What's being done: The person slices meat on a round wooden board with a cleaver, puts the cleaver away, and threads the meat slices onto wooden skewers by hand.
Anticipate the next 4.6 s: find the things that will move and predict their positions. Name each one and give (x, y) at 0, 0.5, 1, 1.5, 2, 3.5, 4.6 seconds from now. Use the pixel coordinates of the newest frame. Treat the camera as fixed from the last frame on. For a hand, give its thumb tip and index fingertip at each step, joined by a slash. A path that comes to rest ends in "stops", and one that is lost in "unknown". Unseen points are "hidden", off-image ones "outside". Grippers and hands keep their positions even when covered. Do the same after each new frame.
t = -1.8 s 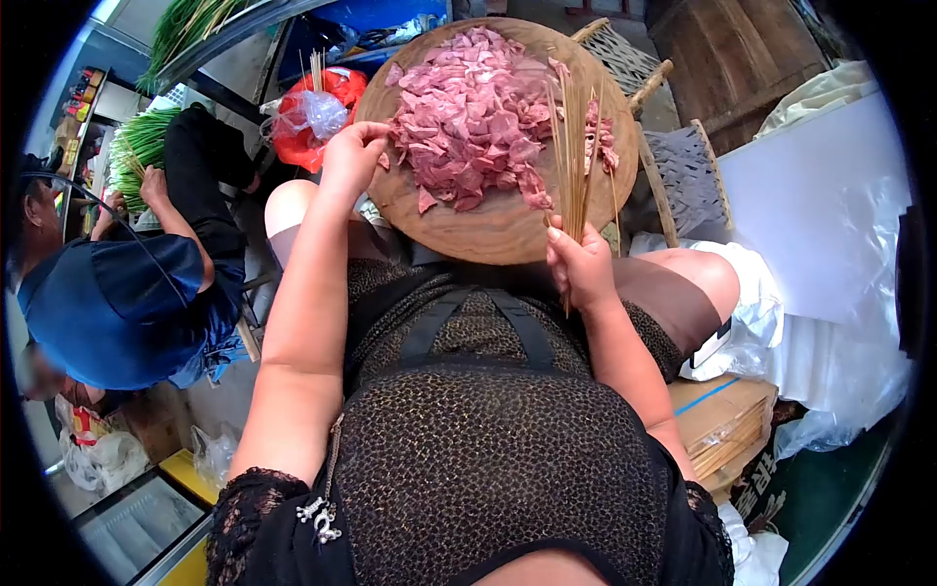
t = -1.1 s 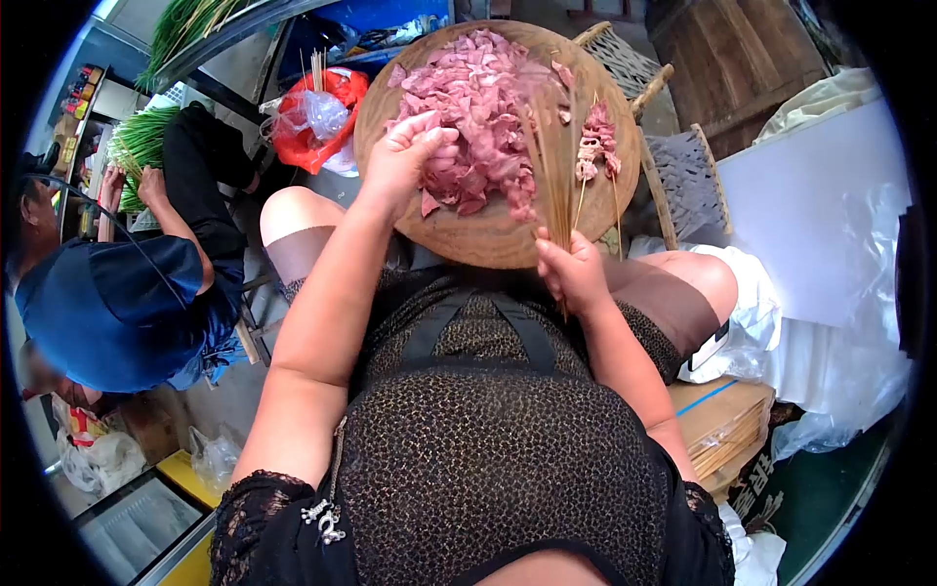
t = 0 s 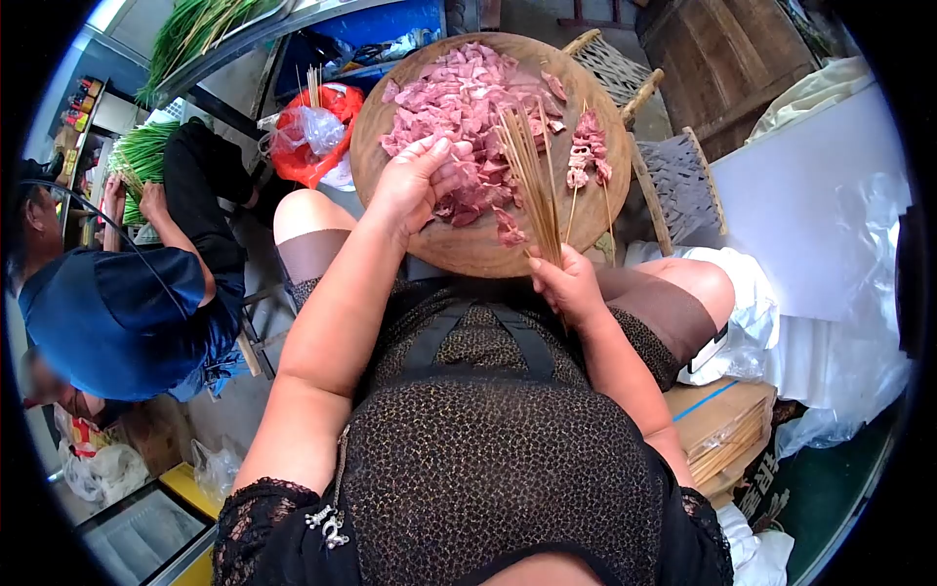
bundle of wooden skewers: (537, 202) (547, 205) (551, 203) (553, 198) (558, 193) (532, 195) (533, 197)
wooden skewer with meat: (499, 215) (508, 214) (511, 209) (508, 202) (515, 202) (596, 174) (596, 174)
wooden skewer with meat: hidden hidden hidden hidden hidden (508, 174) (487, 202)
raw meat slice: (457, 154) (474, 153) (490, 166) (495, 171) (505, 174) hidden hidden
left hand: (444, 141)/(452, 141) (464, 142)/(472, 137) (484, 153)/(491, 148) (488, 155)/(500, 154) (502, 167)/(515, 167) (445, 137)/(455, 133) (441, 143)/(444, 131)

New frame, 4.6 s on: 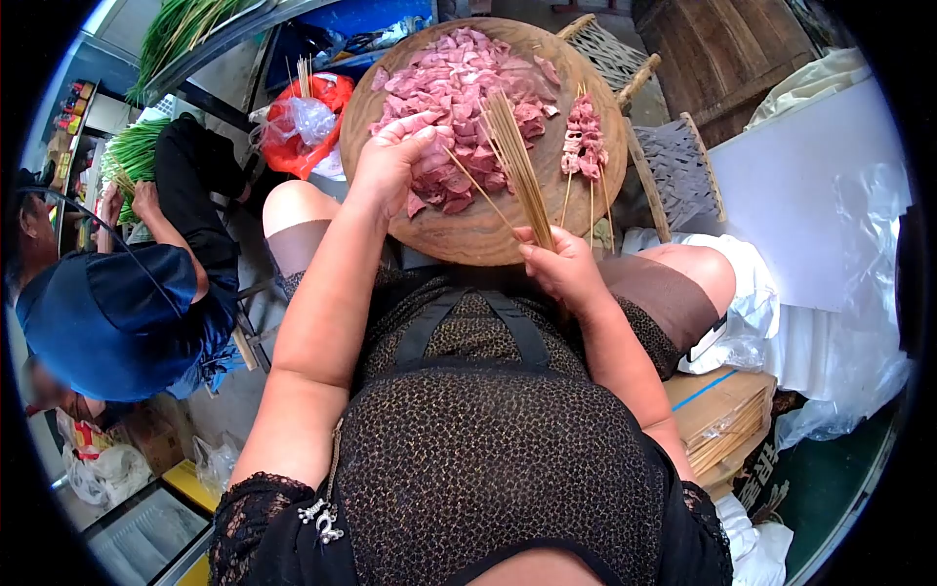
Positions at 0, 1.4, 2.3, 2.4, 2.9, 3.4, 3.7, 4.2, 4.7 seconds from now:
bundle of wooden skewers: (526, 183) (535, 185) (549, 175) (540, 177) (535, 183) (536, 181) (540, 179) (579, 162) (573, 170)
wooden skewer with meat: (479, 189) (489, 193) (494, 167) (489, 175) (487, 181) (490, 179) (494, 177) (537, 152) (522, 166)
raw meat slice: (438, 141) (469, 167) (511, 199) (505, 203) (505, 211) (509, 207) (510, 206) (542, 167) (533, 187)
raw meat slice: hidden hidden (451, 128) (448, 128) (445, 130) (461, 135) (480, 148) hidden hidden
left hand: (430, 129)/(433, 117) (458, 146)/(478, 152) (448, 128)/(454, 121) (442, 120)/(450, 113) (431, 114)/(444, 118) (452, 123)/(464, 128) (468, 132)/(477, 138) (486, 159)/(488, 159) (467, 112)/(465, 116)
right hand: (525, 247)/(519, 233) (530, 249)/(523, 237) (534, 236)/(526, 223) (529, 238)/(523, 226) (527, 245)/(522, 232) (533, 243)/(528, 230) (533, 241)/(527, 228) (556, 208)/(553, 196) (551, 222)/(545, 211)

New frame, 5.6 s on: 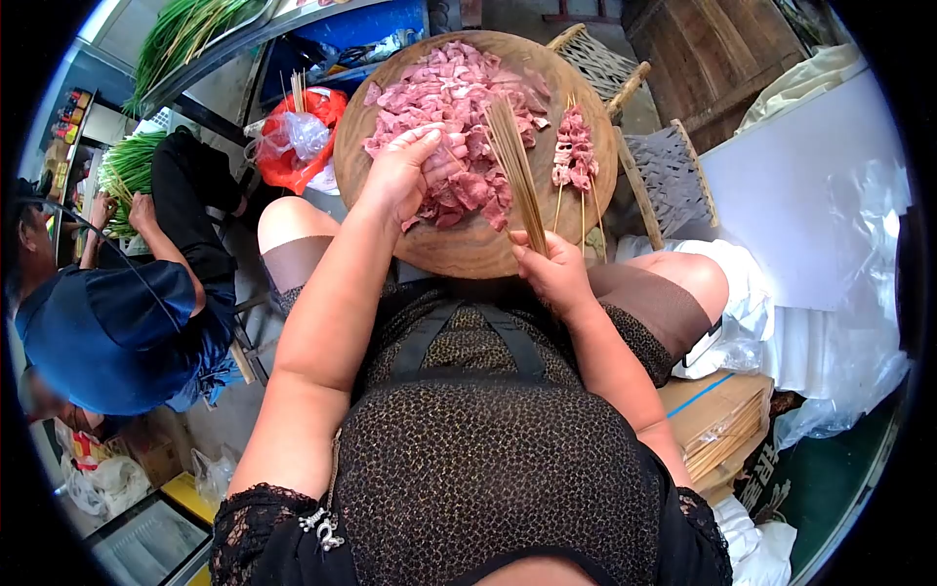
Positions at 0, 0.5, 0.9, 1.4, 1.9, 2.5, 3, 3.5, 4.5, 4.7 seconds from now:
bundle of wooden skewers: (523, 190) (531, 187) (530, 187) (532, 190) (563, 185) (522, 195) (521, 197) (528, 198) (536, 194) (541, 191)
wooden skewer with meat: (479, 193) (491, 190) (484, 196) (499, 196) (513, 174) (471, 200) (472, 203) (482, 204) (487, 191) (489, 188)
raw meat slice: (495, 215) (501, 212) (508, 209) (516, 205) (525, 201) (494, 227) (495, 232) (502, 230) (506, 222) (506, 214)
raw meat slice: (447, 144) (476, 163) (466, 159) (495, 179) (511, 169) (470, 197) (469, 199) (481, 202) (490, 195) (491, 191)
raw meat slice: hidden hidden hidden hidden (438, 134) (412, 133) (422, 141) (436, 151) (458, 156) (462, 150)
left hand: (432, 132)/(444, 125) (466, 151)/(476, 149) (447, 130)/(468, 128) (486, 155)/(496, 157) (430, 140)/(443, 125) (403, 123)/(414, 120) (411, 127)/(423, 127) (428, 136)/(441, 134) (449, 144)/(465, 145) (452, 145)/(468, 139)
right hand: (517, 249)/(511, 238) (521, 244)/(515, 232) (520, 245)/(512, 237) (518, 245)/(511, 236) (542, 232)/(535, 222) (519, 252)/(510, 245) (521, 255)/(512, 249) (525, 254)/(517, 246) (526, 248)/(518, 241) (529, 243)/(520, 238)

